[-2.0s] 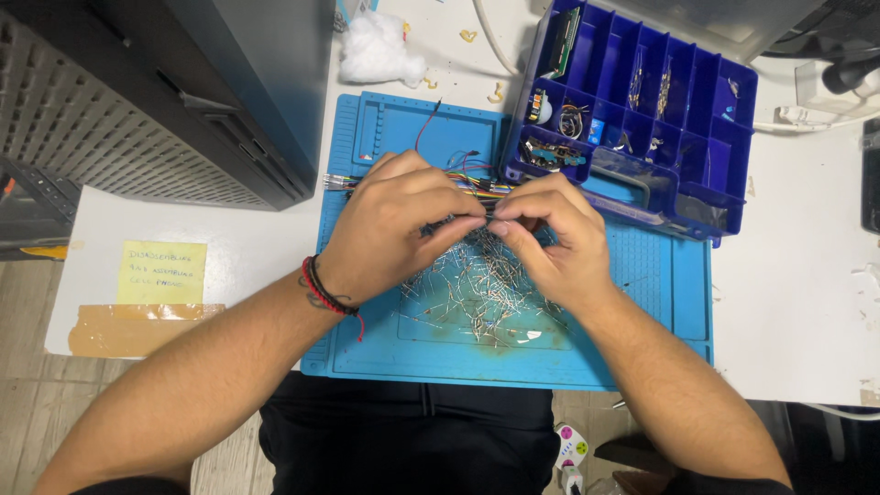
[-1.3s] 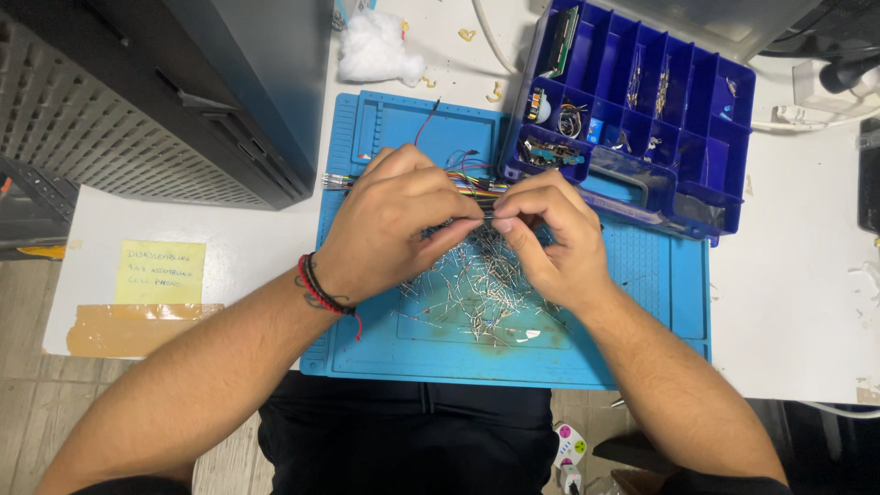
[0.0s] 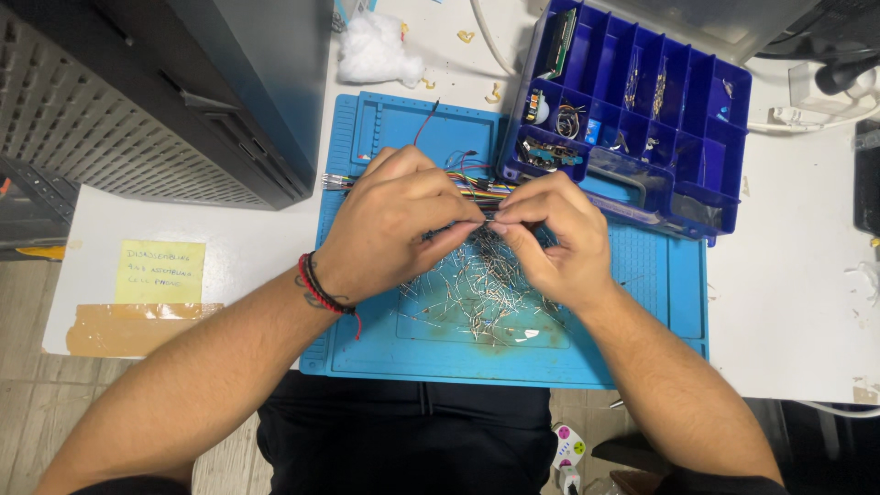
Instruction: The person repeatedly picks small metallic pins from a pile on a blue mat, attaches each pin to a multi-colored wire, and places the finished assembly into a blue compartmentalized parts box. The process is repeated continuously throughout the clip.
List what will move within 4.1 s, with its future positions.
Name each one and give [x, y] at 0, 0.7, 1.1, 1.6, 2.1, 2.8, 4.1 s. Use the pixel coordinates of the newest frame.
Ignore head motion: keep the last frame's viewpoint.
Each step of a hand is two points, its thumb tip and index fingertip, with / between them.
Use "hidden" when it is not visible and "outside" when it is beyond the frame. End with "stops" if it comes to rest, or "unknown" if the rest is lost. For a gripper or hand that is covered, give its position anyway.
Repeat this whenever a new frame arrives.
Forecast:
left hand: [470, 219]/[475, 217] [470, 220]/[475, 216] [473, 220]/[479, 215] [491, 231]/[497, 224] [485, 220]/[496, 211] [486, 230]/[495, 223] [447, 193]/[465, 187]
right hand: [493, 215]/[494, 216] [502, 214]/[502, 221] [499, 218]/[500, 221] [487, 222]/[494, 226] [501, 212]/[497, 197] [497, 234]/[499, 229] [564, 164]/[579, 146]

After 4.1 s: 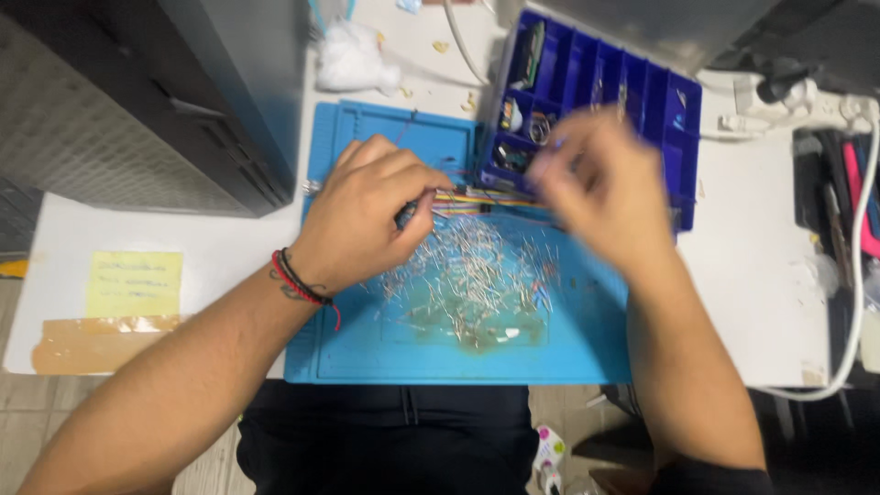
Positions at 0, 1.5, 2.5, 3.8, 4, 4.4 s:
small resistor with wire leads: hidden [465, 221] [629, 96] hidden hidden hidden
left hand: [429, 196]/[447, 190] [454, 217]/[461, 215] [452, 203]/[449, 197] [462, 231]/[469, 208] [461, 225]/[469, 217] [464, 231]/[478, 228]
right hand: [539, 165]/[552, 148] [469, 223]/[474, 218] [625, 98]/[641, 89] [475, 224]/[474, 214] [475, 222]/[476, 213] [474, 229]/[477, 226]

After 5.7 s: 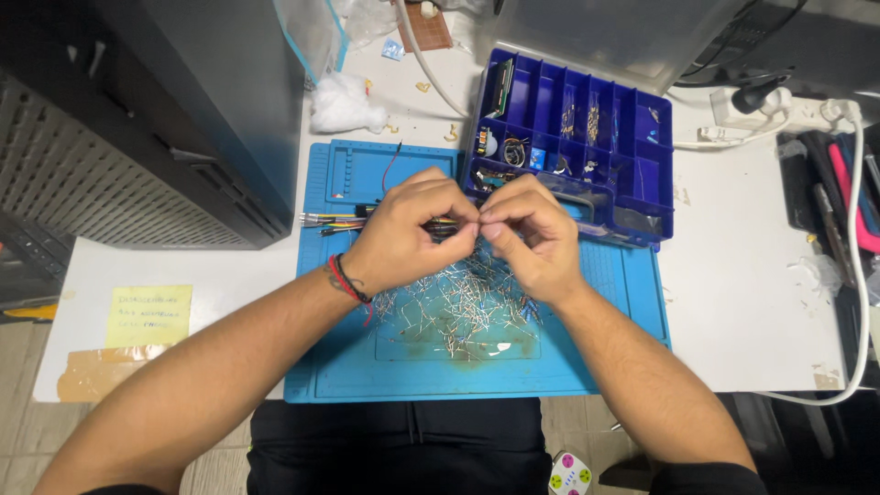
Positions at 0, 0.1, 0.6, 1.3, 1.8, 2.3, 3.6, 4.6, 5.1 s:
left hand: [479, 224]/[473, 229] [472, 228]/[464, 235] [467, 234]/[471, 236] [468, 237]/[472, 239] [469, 234]/[474, 235] [467, 237]/[473, 240] [463, 226]/[471, 227] stops
right hand: [486, 221]/[485, 220] [476, 227]/[478, 224] [471, 238]/[478, 235] [474, 237]/[480, 237] [473, 239]/[481, 236] [477, 239]/[483, 234] [474, 235]/[485, 236] [474, 233]/[482, 236] [465, 240]/[474, 232]

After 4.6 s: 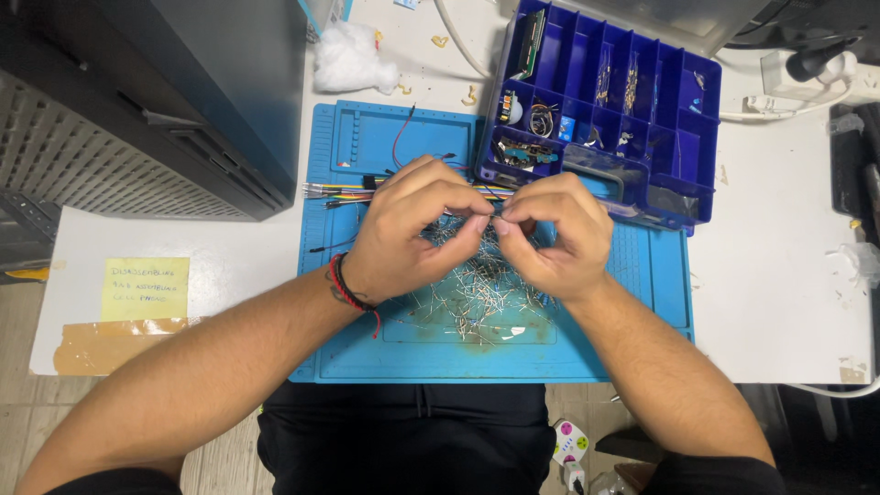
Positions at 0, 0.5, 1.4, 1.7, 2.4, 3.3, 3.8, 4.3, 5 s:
small resistor with wire leads: [495, 216] [489, 215] [496, 202] [495, 205] [495, 197] [639, 84] hidden hidden hidden
left hand: [489, 213]/[495, 210] [482, 212]/[488, 212] [481, 199]/[488, 201] [480, 197]/[490, 191] [481, 198]/[488, 189] [483, 191]/[485, 172] [466, 203]/[490, 189] [465, 249]/[463, 231] [490, 224]/[481, 225]
right hand: [495, 213]/[504, 217] [485, 220]/[495, 212] [512, 197]/[508, 197] [505, 196]/[502, 199] [510, 194]/[506, 193] [653, 91]/[650, 90] [640, 116]/[661, 157] [569, 152]/[611, 215] [495, 216]/[499, 214]

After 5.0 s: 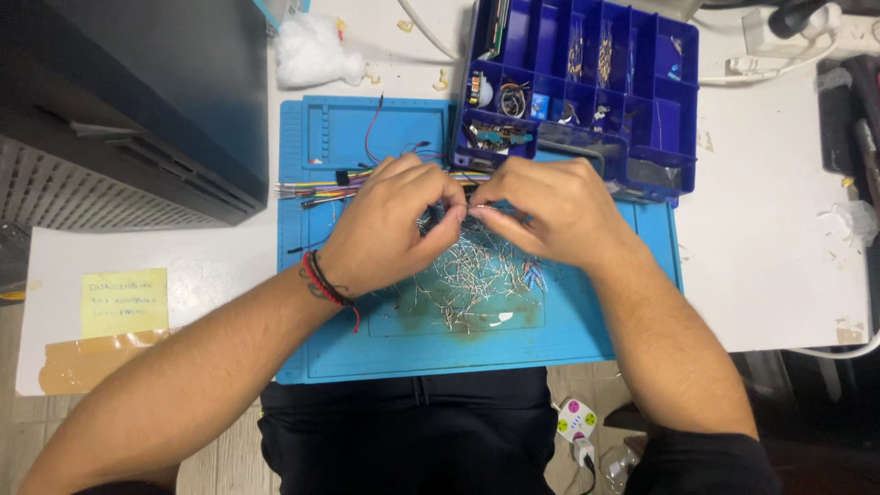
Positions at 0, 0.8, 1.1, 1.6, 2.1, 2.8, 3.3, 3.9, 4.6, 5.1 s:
small resistor with wire leads: [469, 206] [475, 203] [474, 205] [478, 206] [479, 206] [479, 204] [473, 200] [476, 198] [629, 55] hidden
left hand: [463, 210]/[454, 213] [462, 203]/[467, 200] [465, 206]/[471, 197] [466, 208]/[474, 205] [467, 206]/[477, 203] [467, 206]/[473, 199] [463, 197]/[466, 190] [464, 199]/[466, 192] [469, 206]/[467, 189] [465, 248]/[487, 210]
right hand: [467, 202]/[472, 200] [479, 194]/[482, 204] [478, 200]/[477, 201] [480, 196]/[480, 196] [480, 194]/[485, 202] [479, 198]/[482, 201] [478, 193]/[481, 199] [484, 191]/[479, 194] [644, 58]/[638, 57] [654, 57]/[678, 19]

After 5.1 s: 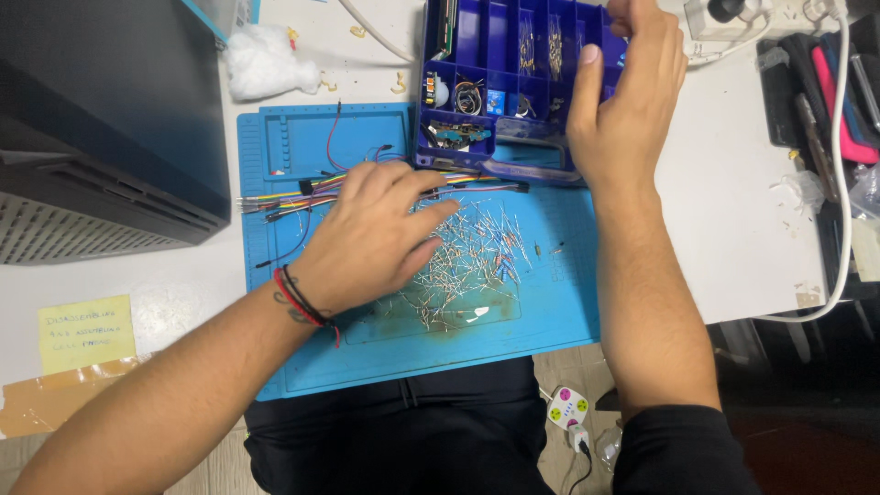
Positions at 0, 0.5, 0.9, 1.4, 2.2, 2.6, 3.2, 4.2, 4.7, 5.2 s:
left hand: [434, 247]/[452, 208] [440, 228]/[435, 227] [428, 202]/[435, 193] [426, 203]/[433, 194] [427, 207]/[431, 204] [427, 207]/[431, 205] [427, 205]/[436, 198] [429, 201]/[432, 178] [422, 193]/[428, 183] [422, 192]/[427, 186]
right hand: [595, 48]/[614, 10] [491, 132]/[478, 116] [437, 204]/[439, 197] [438, 200]/[439, 193] [440, 197]/[445, 202] [439, 206]/[447, 205] [442, 206]/[445, 205] [441, 187]/[437, 181] [443, 173]/[445, 185] [439, 187]/[436, 178]

